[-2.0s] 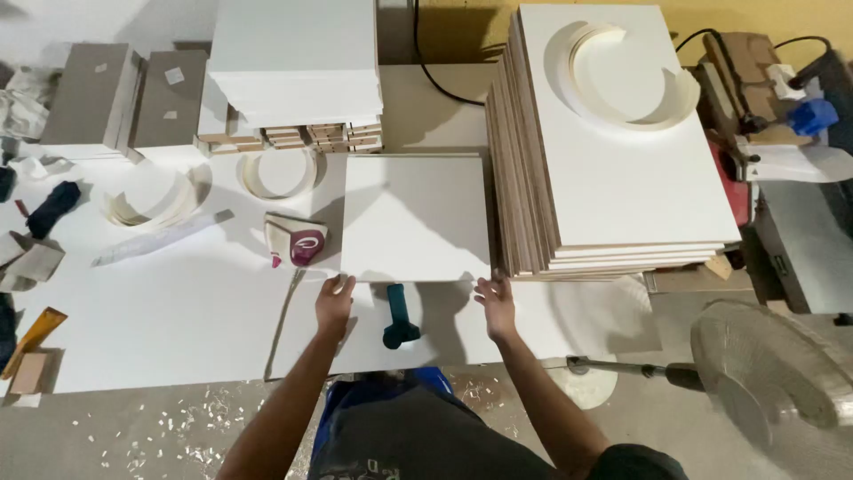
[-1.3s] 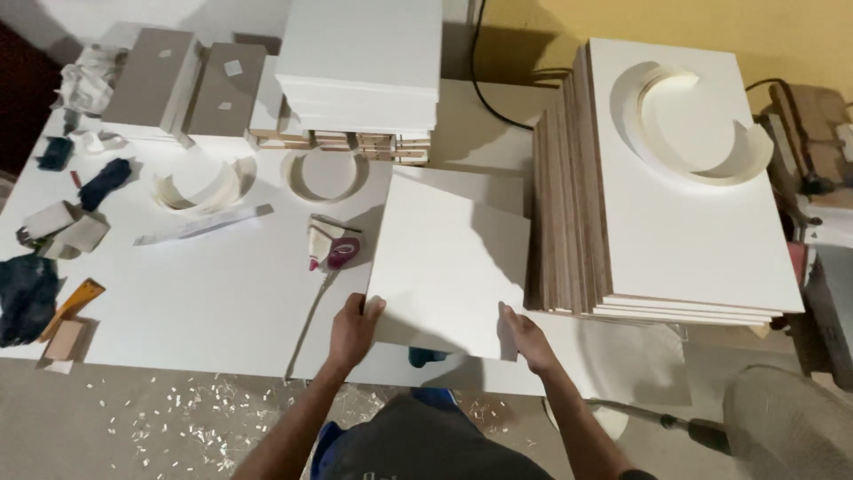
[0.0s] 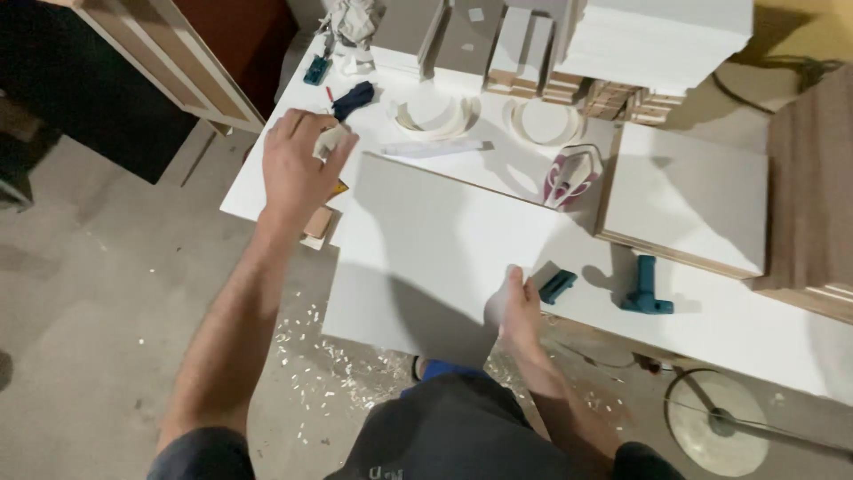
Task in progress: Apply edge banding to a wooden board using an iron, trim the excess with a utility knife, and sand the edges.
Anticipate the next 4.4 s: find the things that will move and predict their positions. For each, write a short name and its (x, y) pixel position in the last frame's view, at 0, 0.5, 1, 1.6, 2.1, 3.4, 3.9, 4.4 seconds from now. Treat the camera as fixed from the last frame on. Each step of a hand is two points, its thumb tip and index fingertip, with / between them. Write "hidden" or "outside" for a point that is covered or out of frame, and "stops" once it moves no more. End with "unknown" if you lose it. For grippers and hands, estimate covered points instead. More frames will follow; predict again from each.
white laminated board: (433, 260) (431, 232) (434, 245) (437, 217) stops
sanding block with sandpaper: (317, 224) (317, 224) (318, 220) (337, 207) (342, 233) (309, 257) (325, 264) (350, 289)
left hand: (358, 149)/(336, 131) (320, 205)/(314, 201) (325, 198)/(319, 186) (350, 200)/(355, 201) (356, 228)/(352, 242) (288, 256)/(308, 260) (323, 266)/(336, 266) (389, 256)/(403, 257)
right hand: (506, 270)/(510, 277) (493, 261)/(483, 276) (463, 307)/(451, 312) (443, 292)/(434, 294) (354, 249)/(372, 251) (288, 257)/(303, 265) (310, 263)/(318, 266) (339, 281)/(353, 282)

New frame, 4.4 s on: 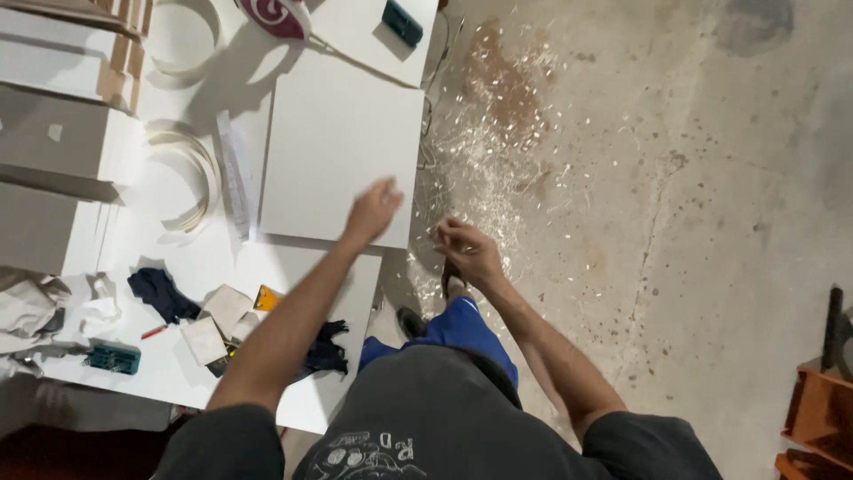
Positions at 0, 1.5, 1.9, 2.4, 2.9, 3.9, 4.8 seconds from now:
left hand: (402, 198)/(398, 188) (399, 159)/(386, 132) stops
right hand: (437, 252)/(439, 235) (414, 234)/(413, 218) (417, 214)/(416, 196) (416, 205)/(418, 188) (412, 226)/(414, 208) (418, 137)/(418, 120) (414, 158)/(421, 147)

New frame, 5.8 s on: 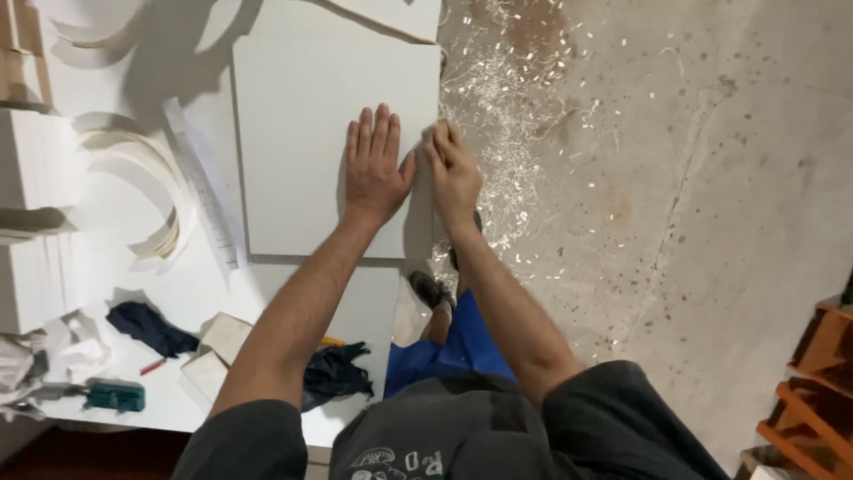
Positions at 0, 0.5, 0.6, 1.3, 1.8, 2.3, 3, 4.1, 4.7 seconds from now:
right hand: (422, 168)/(431, 147) (433, 83)/(433, 79) (435, 61)/(435, 58) (434, 135)/(435, 127) (426, 240)/(435, 222) (427, 232)/(431, 214) (426, 104)/(426, 86) (426, 230)/(431, 210) (428, 228)/(435, 208)

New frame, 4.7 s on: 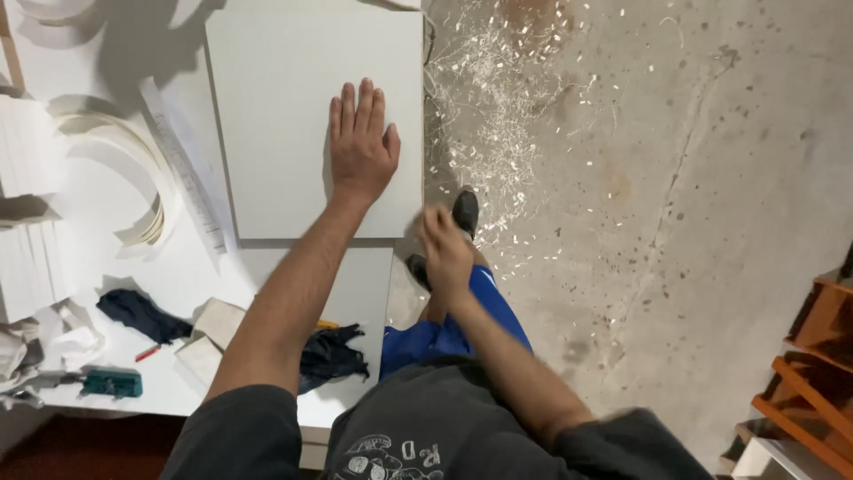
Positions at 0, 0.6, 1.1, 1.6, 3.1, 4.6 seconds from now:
left hand: (393, 132)/(380, 97) (393, 134)/(381, 99) (389, 134)/(379, 98) (336, 133)/(328, 107) (459, 289)/(482, 278) (436, 229)/(424, 219)
right hand: (422, 215)/(429, 195) (421, 164)/(425, 145) (384, 304)/(383, 289) (366, 259)/(353, 240) (472, 345)/(453, 299) (443, 94)/(447, 122)

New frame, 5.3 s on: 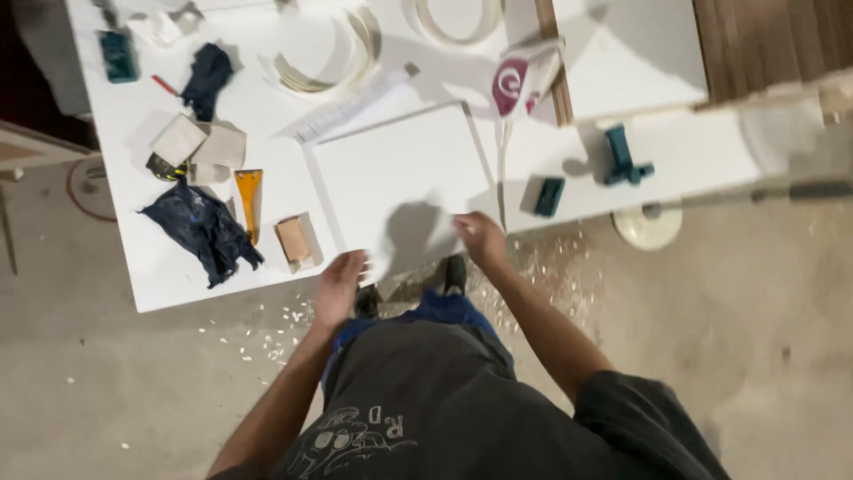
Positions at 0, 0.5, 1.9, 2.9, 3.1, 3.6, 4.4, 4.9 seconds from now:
white laminated board: (403, 191) (414, 191) (411, 125) (406, 147) stops
left hand: (364, 258)/(362, 251) (358, 240)/(359, 262) (331, 192)/(328, 175) (358, 191)/(326, 187) (358, 189)/(325, 188) (409, 226)/(388, 218) (274, 169)/(267, 177) (316, 99)/(313, 97)
right hand: (450, 228)/(448, 220) (472, 184)/(486, 171) (471, 89)/(485, 74) (463, 124)/(480, 91) (464, 126)/(480, 97) (440, 192)/(418, 228) (451, 203)/(453, 208) (475, 197)/(472, 197)

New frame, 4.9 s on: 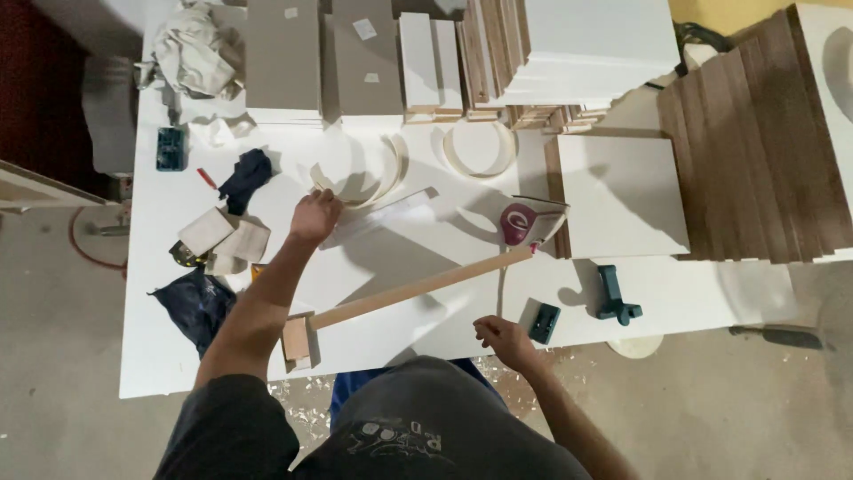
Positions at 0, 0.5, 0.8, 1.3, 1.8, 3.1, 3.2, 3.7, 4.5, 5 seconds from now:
white edge banding strip: (357, 200) (258, 174) (524, 379) (476, 355) (441, 307) (422, 280) (420, 280) (412, 285) (411, 274) hidden
folded printed paper strip: (380, 217) (380, 217) (380, 217) (380, 217) (380, 217) (380, 217) (380, 217) (379, 219) (431, 242) (434, 281)
left hand: (338, 212)/(336, 209) (292, 244)/(283, 236) (472, 408)/(469, 398) (421, 400)/(418, 389) (334, 353)/(329, 337) (315, 321)/(306, 307) (312, 319)/(303, 305) (338, 252)/(330, 232) (345, 251)/(356, 244) (387, 343)/(385, 310)
right hand: (477, 328)/(474, 325) (474, 329)/(469, 337) (565, 320)/(508, 291) (535, 321)/(530, 312) (548, 279)/(543, 269) (524, 241)/(522, 238) stops

